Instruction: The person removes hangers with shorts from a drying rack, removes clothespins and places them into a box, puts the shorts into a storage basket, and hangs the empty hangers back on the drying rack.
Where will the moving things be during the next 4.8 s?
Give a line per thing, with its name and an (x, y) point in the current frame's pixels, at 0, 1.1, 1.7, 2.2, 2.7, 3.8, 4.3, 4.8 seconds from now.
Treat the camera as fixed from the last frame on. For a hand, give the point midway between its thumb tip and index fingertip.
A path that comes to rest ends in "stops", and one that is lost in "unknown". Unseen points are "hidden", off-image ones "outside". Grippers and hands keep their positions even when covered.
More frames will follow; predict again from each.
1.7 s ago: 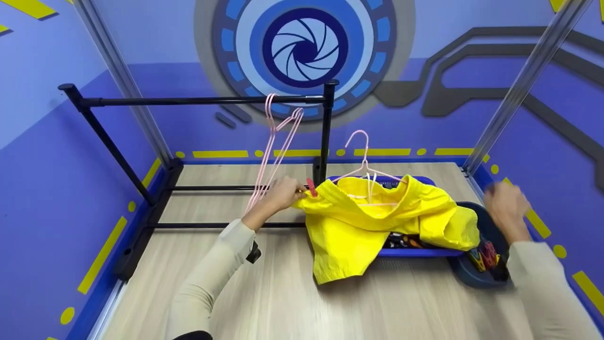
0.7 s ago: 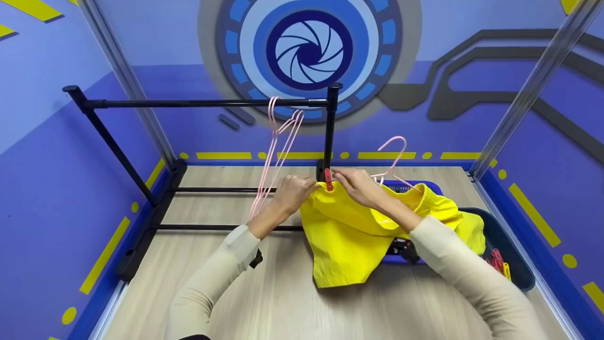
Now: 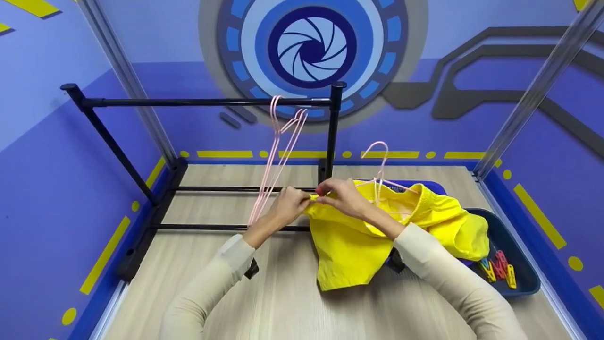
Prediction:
red clothespin: (322, 190) (320, 205) (322, 206) (325, 198) (351, 199) (482, 228) hidden hidden
left hand: (316, 204) (311, 218) stops
right hand: (320, 200) (319, 206) (321, 204) (324, 199) (357, 198) (486, 233) unknown

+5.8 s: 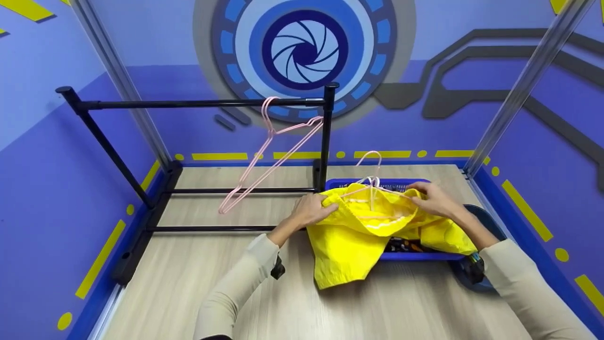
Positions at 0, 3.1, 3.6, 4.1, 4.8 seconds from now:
pink hanger: (372, 194) (367, 179) (368, 181) (361, 166) (365, 158)
left hand: (331, 210) (329, 207) (331, 208) (324, 200) (332, 195)

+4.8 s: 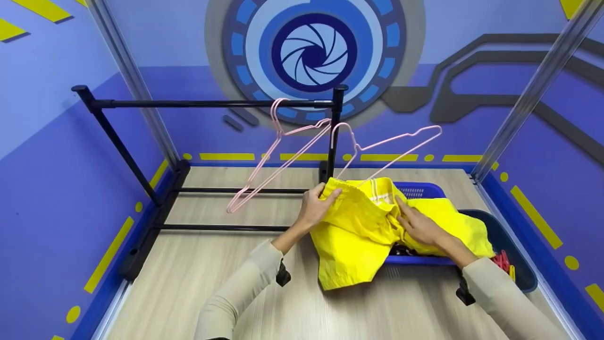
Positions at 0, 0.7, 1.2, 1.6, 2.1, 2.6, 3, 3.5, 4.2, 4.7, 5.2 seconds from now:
pink hanger: (373, 161) (389, 174) (402, 189) (417, 192) (448, 190) (430, 198) (429, 204) (426, 214) (417, 220) (391, 218) (354, 201)
left hand: (338, 197) (349, 193) (355, 198) (341, 193) (333, 183) (373, 203) (373, 231) (372, 236) (262, 101) (218, 102) (217, 104)
right hand: (399, 209) (425, 180) (408, 186) (429, 190) (460, 200) (438, 210) (436, 215) (431, 215) (422, 222) (395, 221) (356, 203)

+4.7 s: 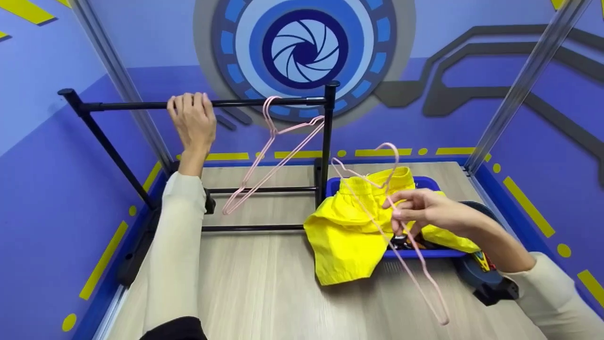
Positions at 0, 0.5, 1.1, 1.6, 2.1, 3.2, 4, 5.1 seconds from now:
pink hanger: (387, 212) (348, 195) (323, 173) (307, 163) (289, 153) (280, 157) (269, 160) (264, 155)
right hand: (391, 216) (351, 199) (323, 172) (305, 158) (294, 150) (286, 164) (272, 169) (328, 201)

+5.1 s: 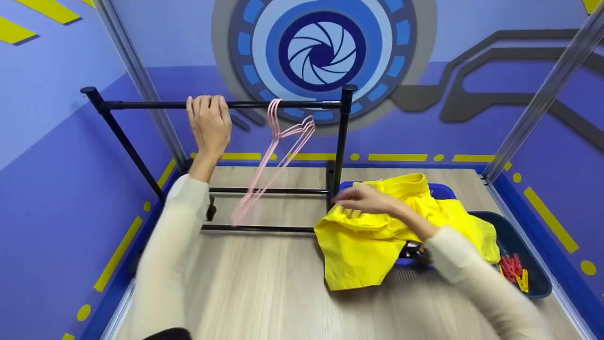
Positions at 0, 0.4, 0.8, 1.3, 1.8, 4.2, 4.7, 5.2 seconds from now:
yellow shorts: (392, 223) (392, 223) (391, 223) (394, 224) (396, 223) (440, 146) (423, 184) (407, 203)
left hand: (226, 105) (271, 130) (360, 192) (376, 197) (379, 208) (401, 121) (394, 159) (364, 191)
right hand: (340, 206) (410, 199) (417, 187) (418, 201) (420, 193) unknown

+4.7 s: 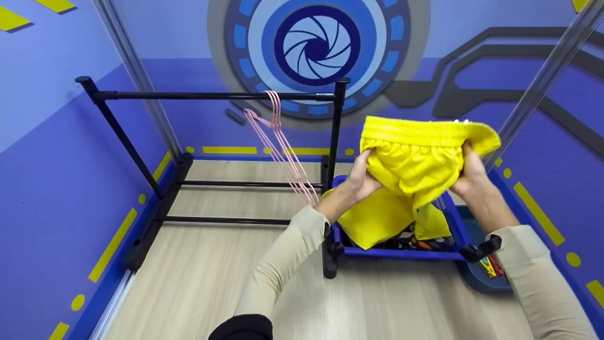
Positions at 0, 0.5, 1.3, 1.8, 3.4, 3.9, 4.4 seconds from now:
yellow shorts: (413, 175) (399, 194) (395, 211) (396, 214) (389, 221) stops
left hand: (386, 151) (357, 184) (349, 192) (375, 197) (372, 216) stops

